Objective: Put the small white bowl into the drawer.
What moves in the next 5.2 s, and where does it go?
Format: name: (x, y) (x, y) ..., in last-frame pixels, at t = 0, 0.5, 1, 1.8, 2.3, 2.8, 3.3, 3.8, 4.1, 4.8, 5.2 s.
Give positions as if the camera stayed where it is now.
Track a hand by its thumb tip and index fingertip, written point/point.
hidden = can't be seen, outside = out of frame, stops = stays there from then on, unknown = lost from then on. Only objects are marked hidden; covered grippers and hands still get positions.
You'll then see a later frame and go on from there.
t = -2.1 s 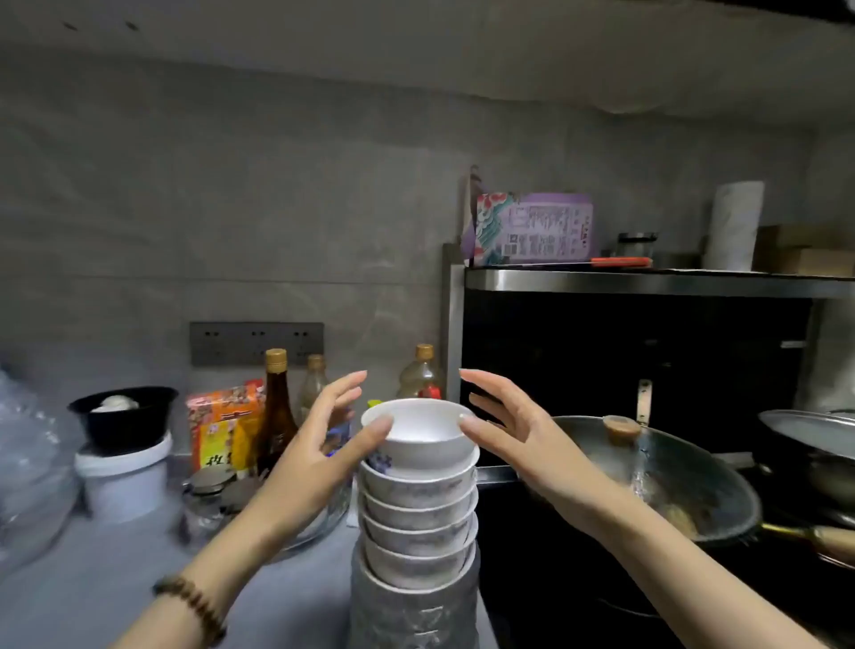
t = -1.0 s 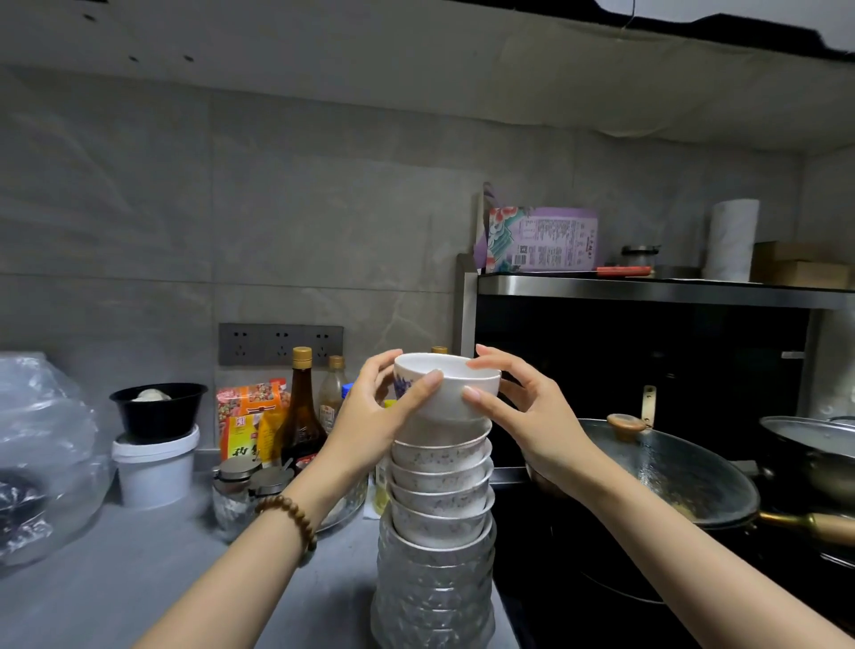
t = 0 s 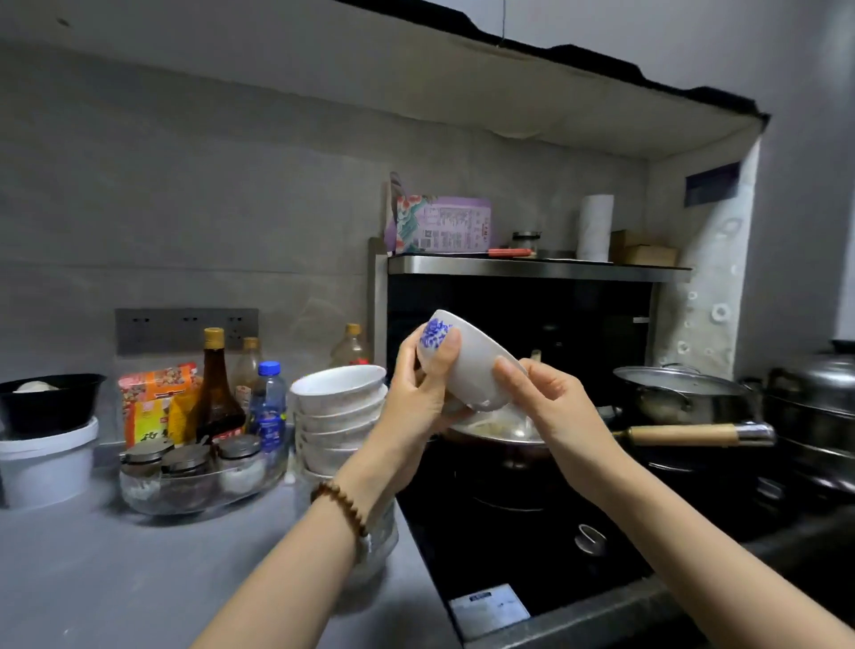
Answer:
white bowl with blue flower pattern: (469, 361) (747, 606) outside outside outside stops
small white patterned bowl: (338, 392) (338, 392) (338, 392) (338, 392) (338, 392) (338, 392) (338, 392) (338, 392) (339, 388) (340, 359) (474, 346)
left hand: (459, 337)/(450, 324) (762, 581)/(730, 574) outside outside outside (674, 559)/(658, 524) (409, 347)/(404, 318) (328, 396)/(304, 371) (335, 392)/(307, 367) (338, 359)/(298, 328) (463, 310)/(454, 322)
right hand: (500, 365)/(481, 383) (777, 597)/(748, 599) outside outside outside (694, 538)/(679, 507) (457, 389)/(452, 360) (356, 397)/(363, 356) (352, 394)/(358, 367) (359, 365)/(362, 345) (487, 328)/(469, 327)

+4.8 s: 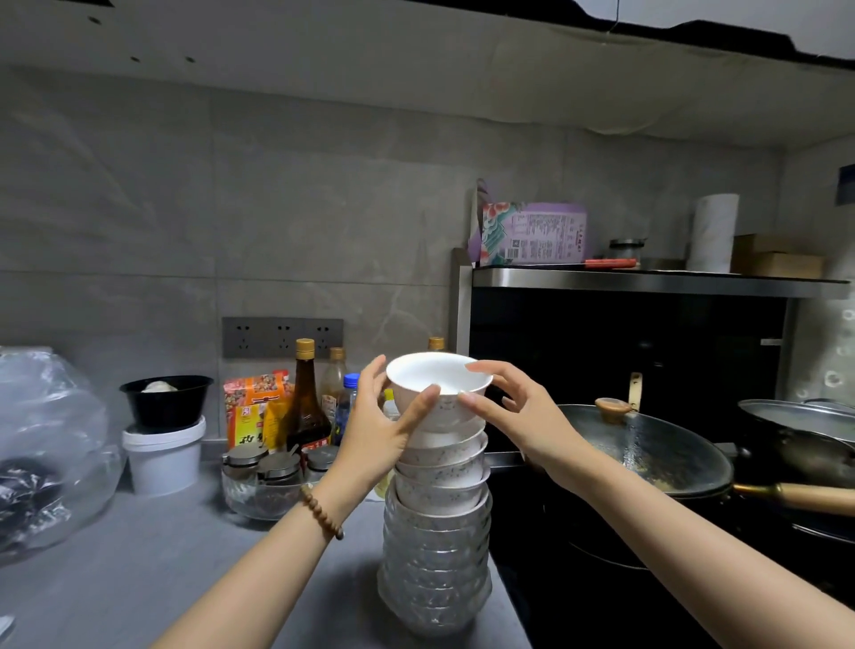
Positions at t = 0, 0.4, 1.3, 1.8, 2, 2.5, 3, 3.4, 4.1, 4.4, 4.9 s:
small white patterned bowl: (438, 388) (598, 387) outside outside outside outside outside stops
left hand: (437, 390)/(391, 349) (601, 348)/(571, 353) outside outside outside outside outside outside (490, 427)/(470, 380) (434, 444)/(404, 399) (440, 449)/(403, 395)
right hand: (461, 398)/(460, 372) (632, 371)/(597, 364) outside outside outside outside outside outside (564, 455)/(557, 414) (481, 437)/(479, 401) (463, 443)/(461, 414)

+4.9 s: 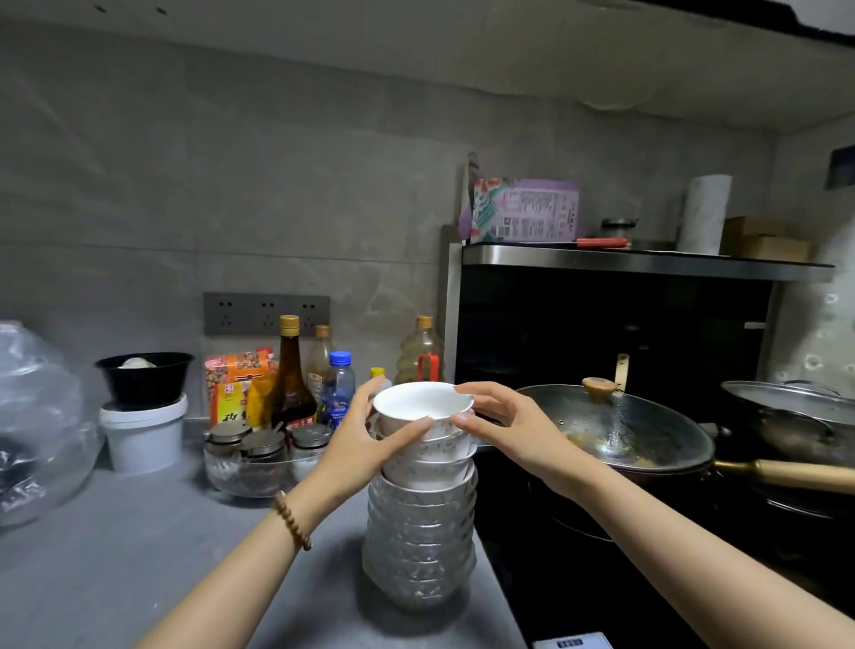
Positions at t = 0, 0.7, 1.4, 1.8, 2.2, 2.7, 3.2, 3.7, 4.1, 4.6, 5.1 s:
small white patterned bowl: (422, 409) (555, 403) outside outside outside outside outside outside stops
small white patterned bowl: (425, 450) (425, 450) (425, 450) (425, 450) (425, 450) (425, 450) (425, 450) (425, 450) (425, 450) (425, 450) (425, 430)
left hand: (426, 424)/(389, 371) (593, 380)/(540, 360) outside outside outside outside outside outside (683, 466)/(674, 399) (407, 423)/(389, 373) (419, 443)/(412, 419)
right hand: (449, 418)/(447, 389) (644, 429)/(614, 415) outside outside outside outside outside outside (724, 544)/(704, 473) (471, 443)/(472, 394) (444, 439)/(445, 441)

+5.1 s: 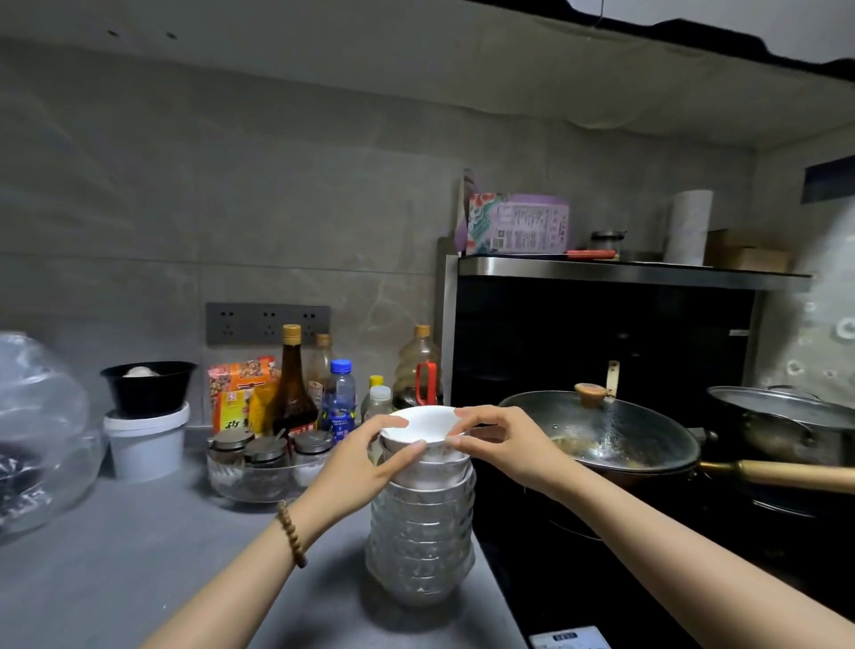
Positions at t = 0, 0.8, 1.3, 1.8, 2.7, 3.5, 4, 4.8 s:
small white patterned bowl: (425, 434) (558, 456) outside outside outside outside stops
left hand: (421, 444)/(413, 422) (542, 412)/(529, 392) outside/(821, 646) outside outside outside outside/(755, 635) (419, 462)/(401, 416)
right hand: (444, 441)/(445, 442) (590, 428)/(580, 439) outside outside outside outside outside (483, 476)/(486, 429)

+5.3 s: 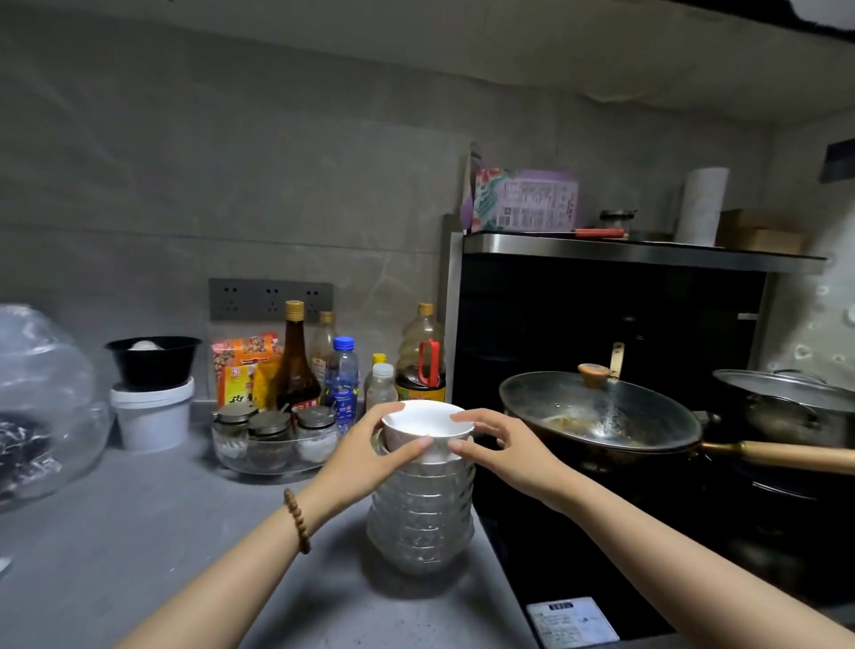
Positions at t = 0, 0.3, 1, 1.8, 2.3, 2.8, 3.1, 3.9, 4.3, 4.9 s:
small white patterned bowl: (426, 430) (426, 424) (570, 452) outside outside outside outside outside stops
left hand: (429, 440)/(408, 399) (430, 435)/(396, 389) (567, 412)/(555, 412) outside outside outside outside outside outside/(741, 636) (461, 467)/(451, 417)
right hand: (447, 443)/(446, 418) (447, 440)/(450, 419) (598, 459)/(591, 458) outside outside outside outside outside outside (530, 500)/(534, 442)

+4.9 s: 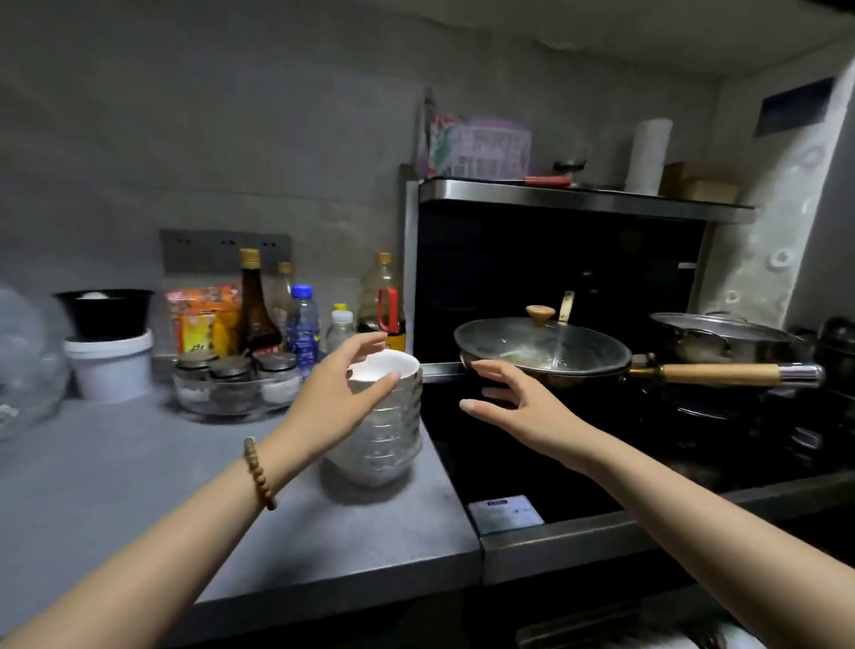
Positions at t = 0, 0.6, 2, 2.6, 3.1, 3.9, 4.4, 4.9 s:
small white patterned bowl: (383, 371) (375, 372) (612, 469) outside outside outside stops
left hand: (398, 375)/(391, 334) (361, 380)/(348, 351) (610, 438)/(609, 454) outside/(615, 639) outside/(570, 642) outside/(549, 648) outside outside/(557, 641)
right hand: (460, 401)/(469, 358) (386, 380)/(396, 354) (658, 462)/(650, 508) outside outside outside outside outside

